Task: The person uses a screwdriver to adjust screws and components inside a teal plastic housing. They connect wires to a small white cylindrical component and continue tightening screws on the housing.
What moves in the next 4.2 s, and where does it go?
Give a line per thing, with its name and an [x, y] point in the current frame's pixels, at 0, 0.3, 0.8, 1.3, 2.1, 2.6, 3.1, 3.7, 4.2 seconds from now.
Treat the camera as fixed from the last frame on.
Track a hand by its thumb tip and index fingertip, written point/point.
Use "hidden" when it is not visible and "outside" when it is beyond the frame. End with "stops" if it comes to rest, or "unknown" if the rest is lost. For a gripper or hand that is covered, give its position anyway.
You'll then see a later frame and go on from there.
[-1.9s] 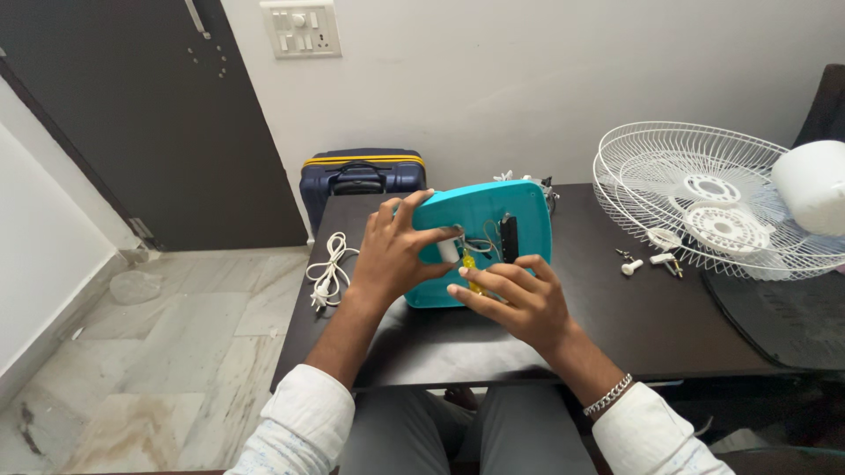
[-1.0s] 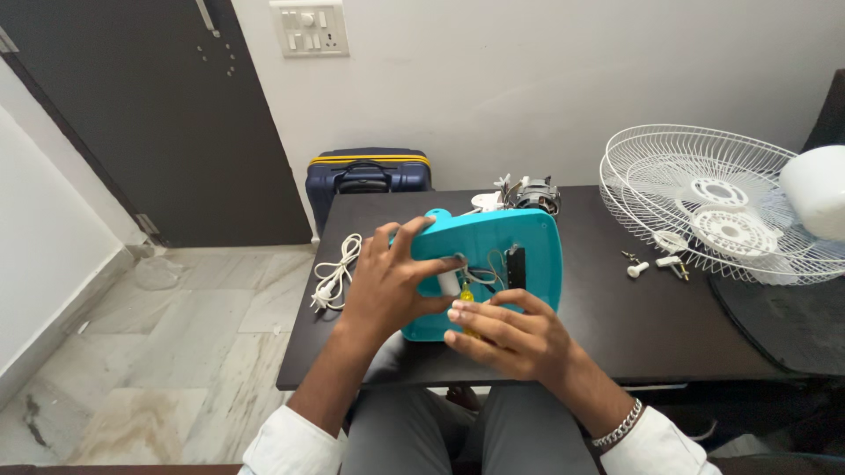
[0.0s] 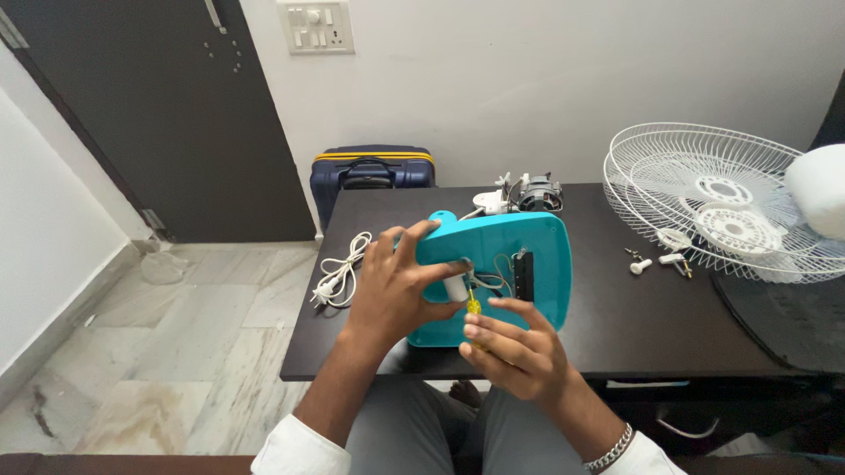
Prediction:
yellow-handled screwdriver: [474, 306] [474, 304] [494, 323] [484, 315] [480, 315] [476, 311] [477, 312] [477, 309] [473, 301]
right hand: [459, 350]/[457, 349] [465, 332]/[459, 335] [474, 360]/[479, 353] [465, 344]/[480, 342] [467, 348]/[470, 342] [462, 340]/[461, 337] [466, 341]/[463, 337] [465, 342]/[462, 342] [468, 344]/[455, 342]

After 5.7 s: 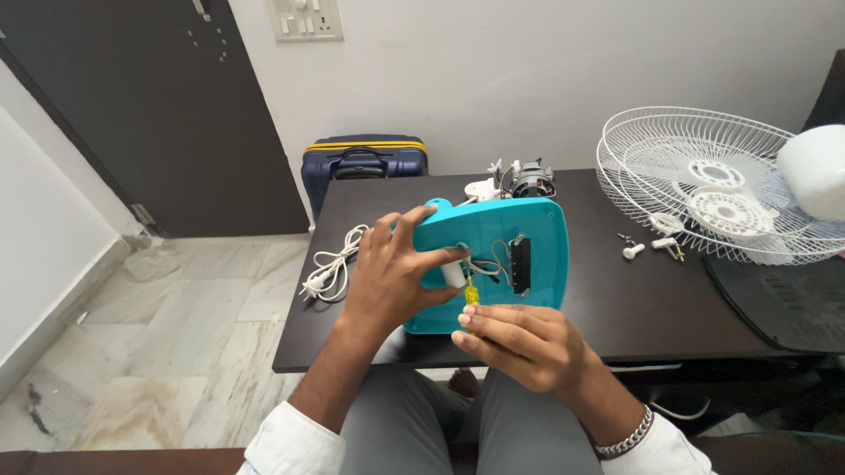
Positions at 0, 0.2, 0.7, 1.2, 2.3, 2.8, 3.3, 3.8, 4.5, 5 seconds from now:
teal plastic fan base housing: [483, 267] [482, 265] [483, 266] [483, 266] [482, 265] [482, 263] [482, 261] [483, 261] [492, 261] [507, 260]
yellow-handled screwdriver: [471, 294] [471, 291] [468, 290] [468, 288] [467, 288] [471, 286] [471, 284] [476, 288] [521, 272] [525, 268]
left hand: [453, 295]/[462, 258] [454, 295]/[461, 255] [454, 297]/[461, 257] [454, 297]/[461, 258] [452, 294]/[461, 256] [455, 292]/[458, 252] [457, 290]/[459, 253] [453, 291]/[460, 253] [473, 291]/[470, 248] [489, 271]/[490, 242]
right hand: [467, 341]/[458, 332] [463, 335]/[454, 328] [464, 333]/[452, 327] [464, 325]/[450, 318] [459, 324]/[447, 319] [466, 317]/[457, 310] [463, 313]/[461, 303] [467, 318]/[460, 312] [526, 288]/[552, 285] [541, 285]/[540, 262]

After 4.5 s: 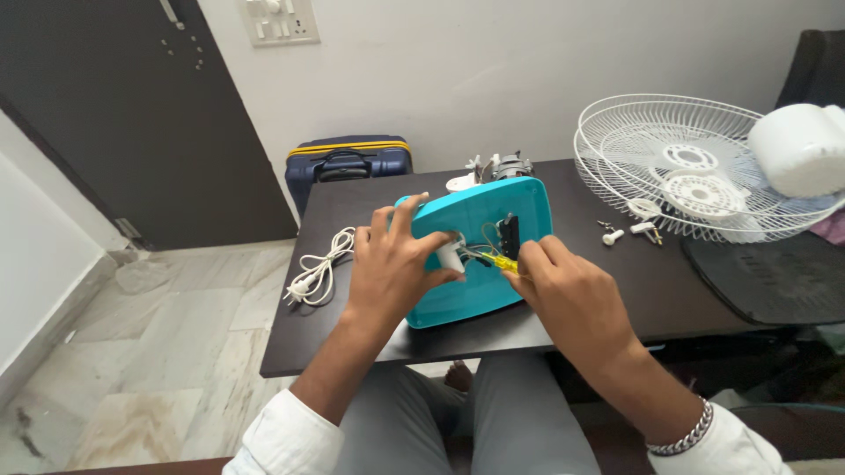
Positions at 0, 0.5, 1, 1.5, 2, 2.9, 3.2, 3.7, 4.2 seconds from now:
teal plastic fan base housing: [473, 252] [487, 250] [489, 249] [487, 252] [483, 251] [478, 254] stops
yellow-handled screwdriver: [500, 261] [504, 257] [493, 262] [492, 260] [500, 258] [489, 259] [480, 257] [485, 264] [497, 266]
left hand: [456, 283]/[451, 240] [470, 262]/[469, 233] [467, 264]/[468, 238] [466, 267]/[463, 238] [464, 270]/[463, 240] [459, 273]/[460, 238] [455, 270]/[458, 237] stops
right hand: [506, 277]/[530, 271] [521, 273]/[519, 250] [503, 275]/[513, 281] [521, 289]/[513, 281] [500, 259]/[516, 258] [490, 266]/[509, 266] [509, 290]/[502, 268] [491, 281]/[510, 285] [507, 281]/[520, 277]

